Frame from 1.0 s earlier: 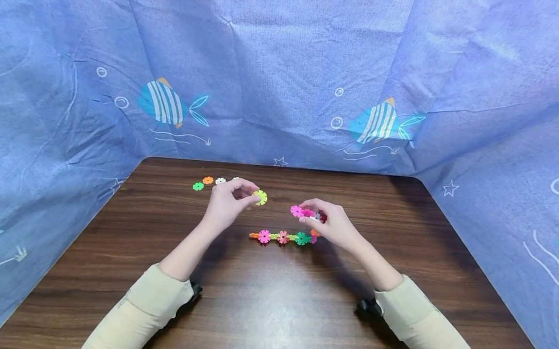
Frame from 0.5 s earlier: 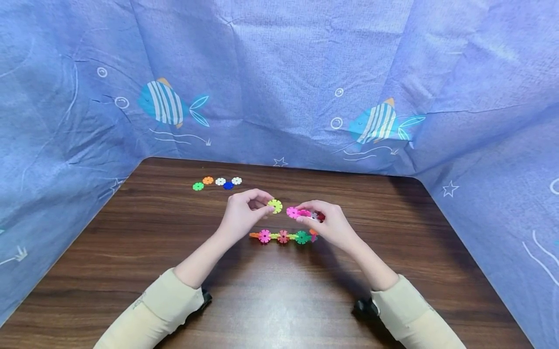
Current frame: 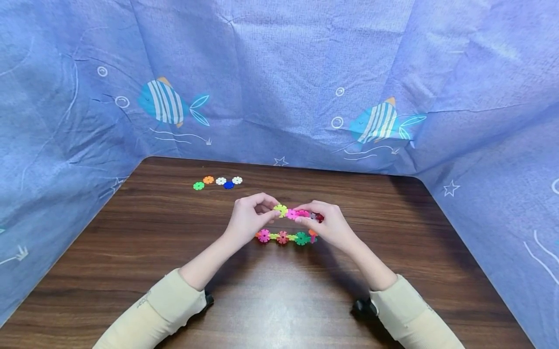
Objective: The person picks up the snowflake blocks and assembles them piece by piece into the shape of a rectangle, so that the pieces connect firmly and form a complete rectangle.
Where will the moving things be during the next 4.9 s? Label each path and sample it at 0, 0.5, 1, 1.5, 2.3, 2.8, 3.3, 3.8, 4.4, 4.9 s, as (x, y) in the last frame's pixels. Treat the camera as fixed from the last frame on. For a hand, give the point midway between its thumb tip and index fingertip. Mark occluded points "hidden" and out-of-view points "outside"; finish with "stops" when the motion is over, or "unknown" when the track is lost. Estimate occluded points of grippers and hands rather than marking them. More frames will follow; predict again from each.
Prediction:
multicolored snowflake block assembly: (312, 236) (313, 236) (314, 236) (318, 235) (323, 235) stops
yellow snowflake block: (280, 210) (282, 213) (284, 212) (288, 212) (293, 213) stops
light green snowflake block: (198, 185) (198, 185) (198, 185) (198, 185) (198, 185) (198, 185) (200, 187) (201, 193) (199, 198) (203, 201)
left hand: (280, 210) (281, 212) (283, 213) (263, 203) (216, 183) (201, 185) (200, 189) (199, 192) (199, 196) (201, 198)
right hand: (294, 218) (295, 220) (295, 219) (301, 219) (307, 220) stops

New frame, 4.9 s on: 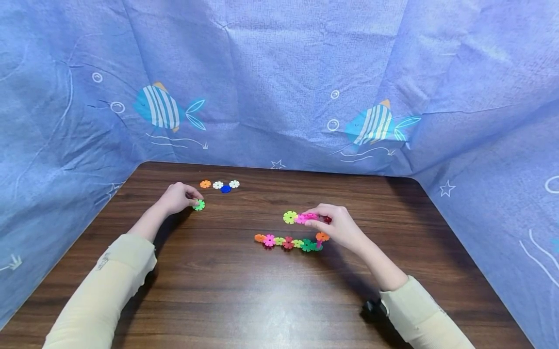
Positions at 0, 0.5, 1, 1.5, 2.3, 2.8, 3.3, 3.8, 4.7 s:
multicolored snowflake block assembly: (321, 238) (322, 238) (321, 238) (321, 239) (317, 238) (313, 239) (306, 239) (309, 241) (313, 241)
light green snowflake block: (199, 206) (208, 202) (221, 196) (239, 199) (264, 212) (272, 219) (272, 221) (273, 223) (279, 223)
left hand: (198, 202) (206, 199) (219, 193) (239, 195) (265, 209) (273, 214) (274, 216) (275, 217) (279, 218)
right hand: (304, 223) (304, 223) (304, 223) (303, 223) (300, 223) (298, 224) (293, 227) stops

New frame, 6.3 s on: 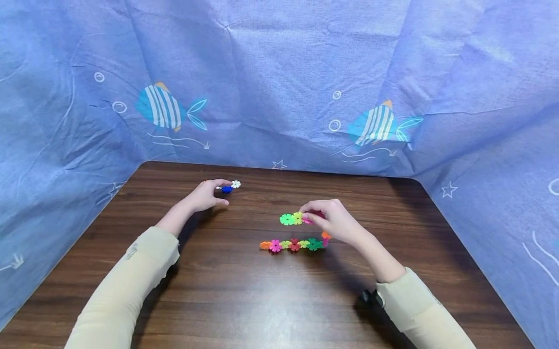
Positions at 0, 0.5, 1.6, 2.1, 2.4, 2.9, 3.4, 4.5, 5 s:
blue snowflake block: (226, 189) (227, 193) (233, 204) (246, 206) (255, 207) (269, 212) (275, 217) (277, 220) (277, 215)
left hand: (228, 193) (227, 196) (235, 206) (249, 206) (258, 206) (270, 211) (277, 215) (279, 218) (266, 210)

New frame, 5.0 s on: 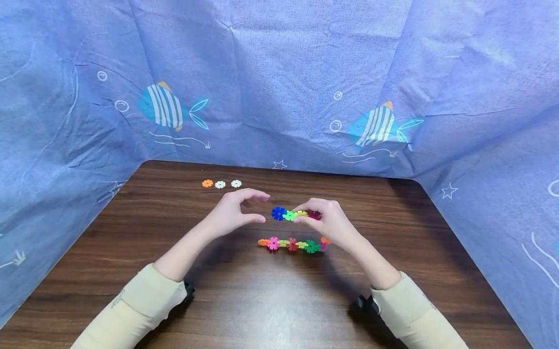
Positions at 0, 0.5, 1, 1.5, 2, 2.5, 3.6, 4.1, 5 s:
multicolored snowflake block assembly: (324, 242) (332, 242) (330, 250) (332, 253) (329, 257) (321, 264) (306, 268) stops
yellow snowflake block: (300, 214) (304, 212) (307, 211) (313, 210) (316, 213) (316, 217) (316, 223) (314, 222) (310, 224)
light green snowflake block: (290, 216) (294, 211) (299, 205) (306, 204) (309, 205) (310, 209) (313, 213) (312, 213) (306, 214)
blue snowflake block: (279, 213) (284, 208) (291, 199) (299, 198) (303, 200) (305, 201) (310, 205) (307, 204) (301, 204)
white snowflake block: (220, 184) (220, 184) (220, 184) (220, 184) (219, 197) (218, 211) (257, 202) (273, 203) (290, 206)
left hand: (267, 209) (234, 192) (221, 191) (218, 193) (217, 200) (219, 213) (256, 202) (273, 203) (289, 208)
right hand: (294, 219) (299, 213) (305, 208) (311, 206) (315, 209) (315, 208) (314, 209) (310, 206) (303, 206)

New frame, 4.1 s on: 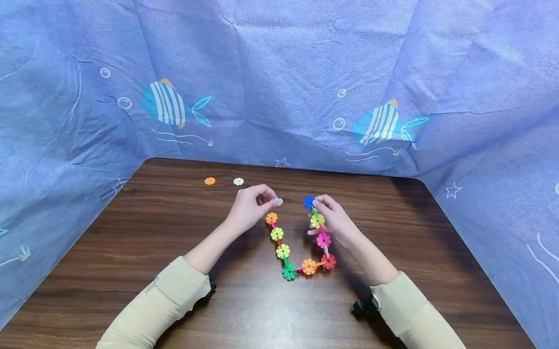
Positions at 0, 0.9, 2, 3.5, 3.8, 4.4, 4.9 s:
white snowflake block: (277, 202) (293, 205) (295, 207) (304, 210) stops
left hand: (276, 202) (292, 206) (295, 207) (237, 184) (224, 183) (216, 184) (215, 188)

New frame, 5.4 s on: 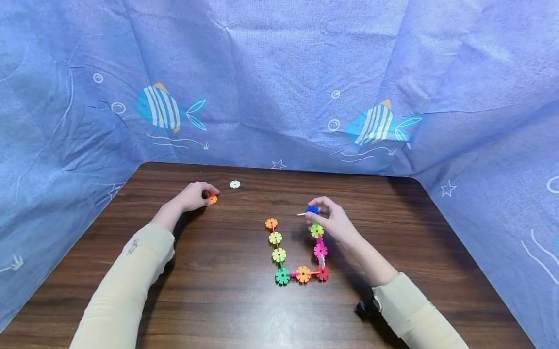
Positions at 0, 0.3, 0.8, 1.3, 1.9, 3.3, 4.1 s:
multicolored snowflake block assembly: (303, 274) (300, 275) (292, 270) (289, 264) (289, 263) (287, 265) (286, 266)
yellow snowflake block: (316, 231) (316, 232) (315, 230) (313, 226) (310, 224) stops
light green snowflake block: (315, 225) (316, 226) (315, 224) (313, 220) (310, 218) stops
orange snowflake block: (212, 199) (212, 201) (215, 201) (231, 192) (256, 193) (285, 205) (288, 208)
left hand: (213, 199) (214, 203) (215, 201) (230, 191) (254, 190) (285, 202) (288, 204)
right hand: (308, 211) (309, 213) (310, 211) (310, 207) (306, 204) (299, 204) (299, 205)

